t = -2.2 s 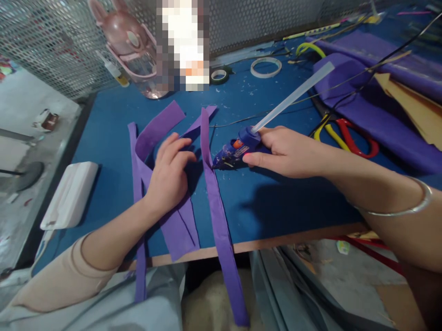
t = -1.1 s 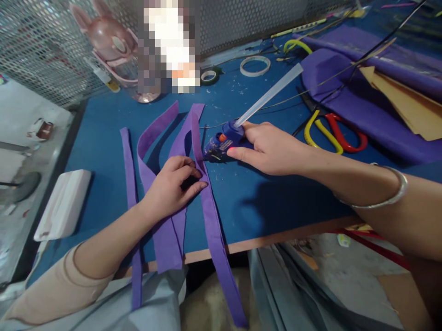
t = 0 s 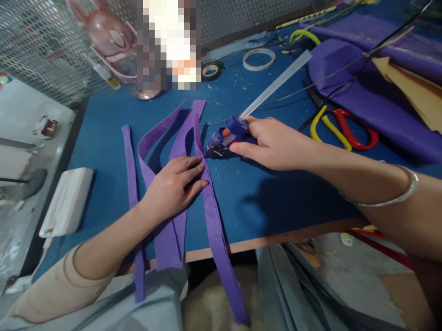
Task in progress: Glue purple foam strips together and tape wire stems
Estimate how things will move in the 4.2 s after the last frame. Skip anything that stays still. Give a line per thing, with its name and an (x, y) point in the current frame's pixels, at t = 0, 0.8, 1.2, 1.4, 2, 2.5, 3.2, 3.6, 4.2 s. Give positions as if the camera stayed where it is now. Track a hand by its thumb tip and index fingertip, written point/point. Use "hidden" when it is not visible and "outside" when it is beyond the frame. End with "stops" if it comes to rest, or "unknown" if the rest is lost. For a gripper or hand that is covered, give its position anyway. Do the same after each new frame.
blue hot glue gun: (227, 137) (226, 143) (226, 139) (225, 137) (225, 137) (225, 130) (220, 119) (256, 95) (261, 105)
narrow folded purple strip: (213, 217) (209, 225) (209, 226) (210, 225) (198, 231) (194, 231) (195, 230) (200, 228) (212, 220)
left hand: (206, 184)/(207, 168) (207, 191)/(203, 173) (208, 192)/(202, 175) (209, 190)/(202, 170) (193, 167)/(191, 159) (208, 177)/(200, 162) (205, 172)/(200, 158) (206, 171)/(197, 165) (156, 145)/(164, 149)
right hand: (230, 145)/(227, 139) (229, 152)/(225, 145) (228, 148)/(225, 140) (227, 146)/(224, 140) (228, 146)/(225, 140) (226, 139)/(223, 130) (221, 126)/(219, 116) (264, 107)/(263, 81) (172, 167)/(196, 174)

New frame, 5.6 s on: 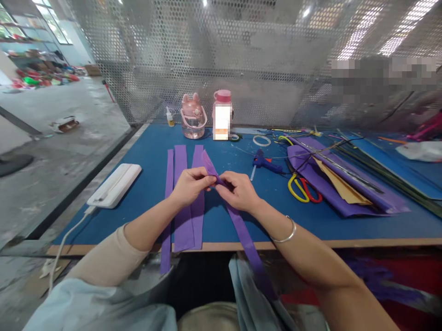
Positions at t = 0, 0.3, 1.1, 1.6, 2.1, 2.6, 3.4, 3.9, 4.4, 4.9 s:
narrow folded purple strip: (239, 223) (241, 224) (246, 224) (244, 228) (245, 229) (207, 220) (221, 209) (221, 211) (218, 214) (217, 216)
left hand: (217, 177)/(212, 181) (217, 175)/(210, 179) (212, 166)/(204, 175) (197, 158)/(208, 161) (220, 182)/(222, 183) (211, 164)/(209, 172) (218, 176)/(222, 177) (219, 176)/(223, 178) (220, 179)/(223, 177) (218, 175)/(221, 174)
right hand: (216, 185)/(219, 190) (218, 185)/(221, 190) (212, 189)/(218, 195) (211, 187)/(217, 191) (210, 190)/(212, 183) (260, 166)/(263, 155) (280, 157)/(267, 159) (280, 164)/(267, 174) (274, 169)/(270, 182) (274, 165)/(269, 173)

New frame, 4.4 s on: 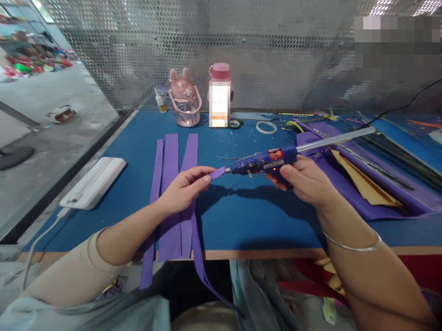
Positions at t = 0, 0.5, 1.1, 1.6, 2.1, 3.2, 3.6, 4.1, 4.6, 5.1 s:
blue hot glue gun: (271, 161) (274, 153) (263, 156) (272, 156) stops
narrow folded purple strip: (195, 237) (195, 239) (191, 261) (174, 272) (178, 271) (139, 198) (143, 209) (134, 198) stops
wide purple foam strip: (170, 175) (170, 175) (170, 175) (170, 175) (170, 175) (170, 175) (188, 173) (191, 199) (202, 189) (215, 185)
wide purple foam strip: (186, 210) (186, 210) (186, 210) (186, 210) (186, 210) (181, 185) (214, 174) (211, 184) (214, 175) (210, 170)
left hand: (210, 177)/(216, 173) (209, 171)/(215, 169) (206, 166)/(199, 165) (204, 169)/(202, 168) (197, 171)/(199, 177) (161, 156)/(156, 162) (158, 179)/(151, 182) (187, 144)/(189, 137) (194, 168)/(206, 164) (201, 178)/(214, 174)
right hand: (280, 166)/(273, 180) (279, 159)/(273, 168) (254, 161)/(253, 148) (208, 188)/(210, 200) (213, 188)/(215, 197) (186, 248)/(170, 215) (195, 229)/(209, 212) (194, 231)/(197, 225) (225, 207)/(206, 191) (214, 197)/(216, 177)

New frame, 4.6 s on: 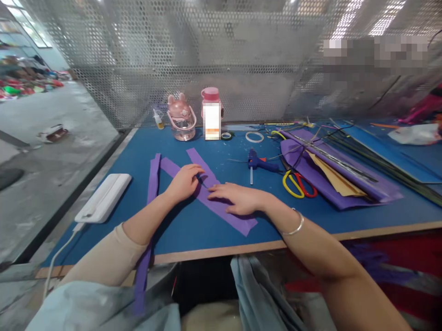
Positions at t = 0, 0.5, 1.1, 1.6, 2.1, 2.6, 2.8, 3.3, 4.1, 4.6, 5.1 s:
wide purple foam strip: (204, 196) (215, 191) (218, 204) (216, 199) (209, 197) (215, 214) (213, 210) (212, 210) (212, 210) (213, 205) (219, 209)
wide purple foam strip: (213, 183) (210, 179) (211, 191) (217, 196) (212, 193) (220, 205) (223, 203) (223, 200) (230, 207) (218, 194) (229, 204)
left hand: (195, 178)/(205, 174) (202, 186)/(212, 182) (217, 200)/(216, 193) (212, 197)/(214, 197) (198, 182)/(204, 182) (206, 209)/(218, 200) (204, 198)/(219, 194) (206, 198)/(215, 197) (213, 199)/(229, 194) (200, 200)/(216, 185) (212, 206)/(225, 199)
right hand: (225, 210)/(207, 198) (215, 202)/(215, 185) (219, 211)/(215, 192) (251, 213)/(245, 211) (251, 213)/(251, 212) (274, 210)/(268, 206) (274, 213)/(266, 207) (269, 209)/(266, 211) (271, 207)/(262, 202) (270, 207)/(261, 201) (274, 210)/(267, 206)

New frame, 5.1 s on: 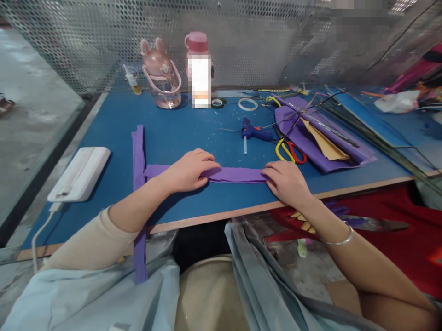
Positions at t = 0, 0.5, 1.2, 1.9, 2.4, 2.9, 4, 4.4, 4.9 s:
wide purple foam strip: (222, 173) (221, 172) (220, 171) (221, 170) (213, 170) (212, 169) (213, 169) (202, 167) (212, 133)
left hand: (205, 176)/(218, 168) (209, 172)/(204, 178) (208, 170)/(209, 172) (207, 173)/(208, 172) (191, 174)/(189, 174) (187, 170)/(188, 168) (187, 168)/(189, 170) (192, 165)/(194, 167) (179, 128)/(171, 120)
right hand: (266, 176)/(259, 173) (263, 173)/(261, 178) (261, 174)/(256, 177) (265, 175)/(271, 178) (259, 173)/(254, 175) (236, 171)/(237, 163) (242, 171)/(244, 174) (205, 174)/(199, 156) (210, 147)/(211, 150)

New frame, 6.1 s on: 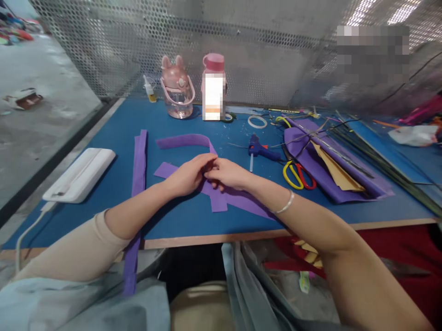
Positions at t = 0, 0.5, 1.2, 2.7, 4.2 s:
wide purple foam strip: (231, 197) (231, 197) (231, 197) (185, 197) (181, 205)
wide purple foam strip: (211, 150) (212, 160) (202, 154) (216, 150) (209, 160)
left hand: (198, 172)/(217, 157) (209, 182)/(216, 187) (200, 176)/(212, 175) (179, 146)/(171, 135) (209, 179)/(212, 179)
right hand: (211, 175)/(211, 173) (234, 203)/(232, 201) (223, 208)/(226, 190) (219, 160)/(218, 145) (220, 244)/(215, 212)

